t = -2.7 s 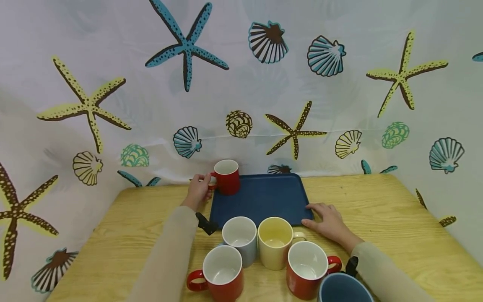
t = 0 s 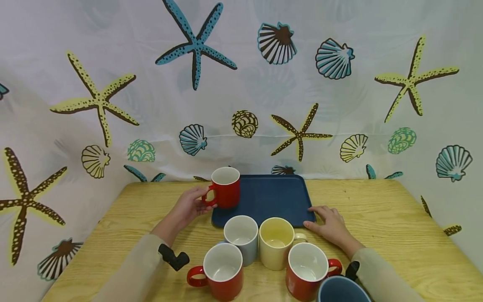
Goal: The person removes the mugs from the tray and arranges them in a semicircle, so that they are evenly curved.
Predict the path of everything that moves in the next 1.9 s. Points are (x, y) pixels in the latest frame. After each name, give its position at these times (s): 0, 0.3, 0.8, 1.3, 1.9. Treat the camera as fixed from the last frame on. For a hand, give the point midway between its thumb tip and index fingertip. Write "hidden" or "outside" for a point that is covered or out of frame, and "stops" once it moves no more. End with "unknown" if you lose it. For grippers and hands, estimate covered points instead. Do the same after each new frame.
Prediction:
red mug with white interior: (226, 188) (224, 192) (218, 196) (210, 200) (197, 206)
left hand: (201, 185) (198, 189) (191, 195) (182, 200) (169, 209)

